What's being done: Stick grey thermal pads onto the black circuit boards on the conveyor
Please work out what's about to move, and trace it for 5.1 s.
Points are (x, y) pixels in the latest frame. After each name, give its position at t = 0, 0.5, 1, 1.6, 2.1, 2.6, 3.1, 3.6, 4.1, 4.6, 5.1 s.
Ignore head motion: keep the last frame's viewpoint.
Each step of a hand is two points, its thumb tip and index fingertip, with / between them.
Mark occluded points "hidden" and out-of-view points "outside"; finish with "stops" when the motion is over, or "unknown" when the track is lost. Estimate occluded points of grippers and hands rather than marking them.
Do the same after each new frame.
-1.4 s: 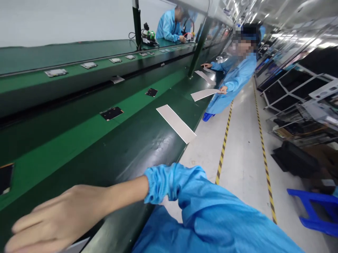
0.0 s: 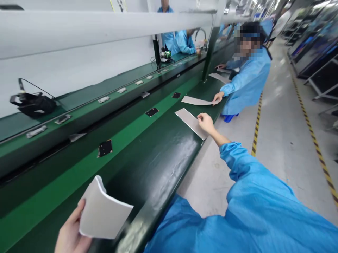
folded grey thermal pad sheet: hidden hidden hidden (70, 240) outside outside outside outside outside outside outside
long grey thermal pad sheet: (191, 123) (193, 129) (176, 136) (167, 144) stops
long grey thermal pad sheet: (199, 101) (191, 116) (180, 129) (180, 134) stops
right hand: (199, 120)/(197, 119) (197, 118)/(199, 117) (182, 136)/(188, 128) (149, 156)/(147, 148) (63, 228)/(71, 222) (75, 228)/(77, 227) (78, 223)/(78, 226) (78, 225)/(68, 230) (10, 236)/outside (27, 225)/(11, 229) (40, 214)/(24, 217)

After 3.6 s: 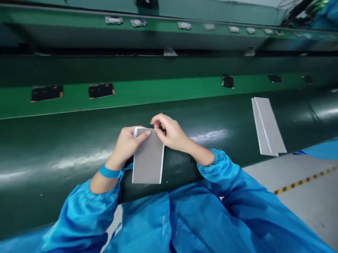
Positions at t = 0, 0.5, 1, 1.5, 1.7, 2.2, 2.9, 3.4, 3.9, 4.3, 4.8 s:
folded grey thermal pad sheet: (148, 156) (142, 169) (143, 172) (144, 173) (143, 173) (144, 174) (143, 175) (144, 177) (142, 177) (130, 146) (134, 149)
left hand: (153, 132)/(149, 135) (153, 142)/(154, 143) (155, 148)/(159, 148) (155, 148)/(159, 148) (155, 147)/(159, 147) (156, 147)/(160, 148) (156, 152)/(159, 153) (157, 153)/(159, 155) (156, 152)/(158, 153) (125, 120)/(127, 124) (130, 123)/(128, 131)
right hand: (158, 128)/(153, 126) (114, 96)/(109, 88) (115, 96)/(108, 90) (124, 95)/(117, 89) (127, 95)/(120, 89) (135, 96)/(128, 88) (94, 97)/(93, 97) (107, 96)/(104, 99) (115, 97)/(114, 97) (120, 107)/(130, 110) (137, 121)/(137, 123)

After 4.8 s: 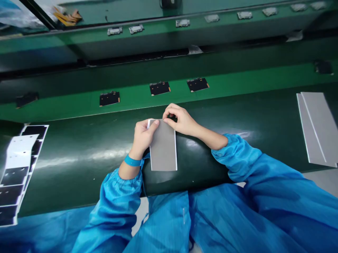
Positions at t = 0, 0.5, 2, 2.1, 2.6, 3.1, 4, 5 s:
folded grey thermal pad sheet: (163, 145) (163, 149) (163, 151) (163, 151) (162, 155) (163, 157) (164, 159) hidden
left hand: (160, 121)/(157, 129) (162, 124)/(156, 132) (163, 125)/(162, 126) (164, 124)/(163, 126) (165, 126)/(166, 128) (167, 128)/(168, 130) (169, 130)/(171, 132) unknown
right hand: (165, 119)/(166, 121) (166, 120)/(166, 120) (164, 122)/(165, 118) (164, 122)/(166, 118) (143, 98)/(140, 91) (147, 98)/(142, 92) (159, 99)/(154, 81) (89, 102)/(86, 96)

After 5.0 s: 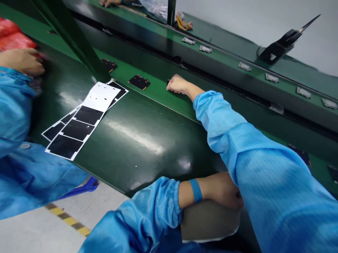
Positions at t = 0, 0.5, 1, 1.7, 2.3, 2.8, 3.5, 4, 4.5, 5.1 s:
folded grey thermal pad sheet: hidden hidden (222, 187) (239, 190) (232, 190) (232, 191) (233, 194) (235, 208) (224, 215) (226, 221)
right hand: (165, 91)/(169, 86) (174, 95)/(176, 93) (208, 114)/(213, 125) (253, 169)/(250, 164) (250, 167)/(246, 167) (248, 168)/(247, 169) (247, 167)/(247, 162) (257, 143)/(258, 141) (185, 107)/(187, 102) (190, 110)/(192, 104)

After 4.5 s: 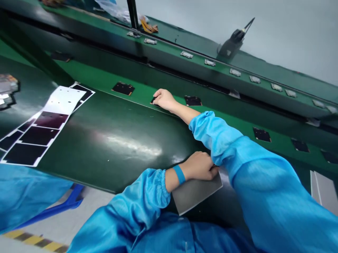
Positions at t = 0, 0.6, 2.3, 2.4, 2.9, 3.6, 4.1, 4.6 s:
left hand: (217, 169)/(212, 169) (223, 173)/(221, 170) (224, 176)/(216, 178) (224, 176)/(216, 178) (220, 174)/(215, 175) (222, 174)/(216, 174) (221, 173)/(216, 174) (219, 172)/(213, 174)
right hand: (154, 103)/(154, 97) (161, 105)/(161, 99) unknown

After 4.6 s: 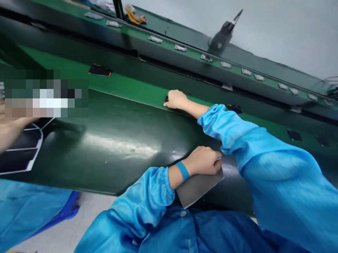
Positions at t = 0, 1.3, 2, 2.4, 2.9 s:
folded grey thermal pad sheet: (199, 185) (202, 158) (206, 158) (205, 153) (209, 163)
left hand: (221, 162)/(215, 165) (214, 136)/(199, 140) (216, 134)/(205, 140) (213, 135)/(204, 136) (220, 146)/(206, 150)
right hand: (165, 106)/(169, 104) (217, 145)/(214, 141) (217, 141)/(215, 138) (217, 138)/(213, 136) (220, 140)/(216, 141)

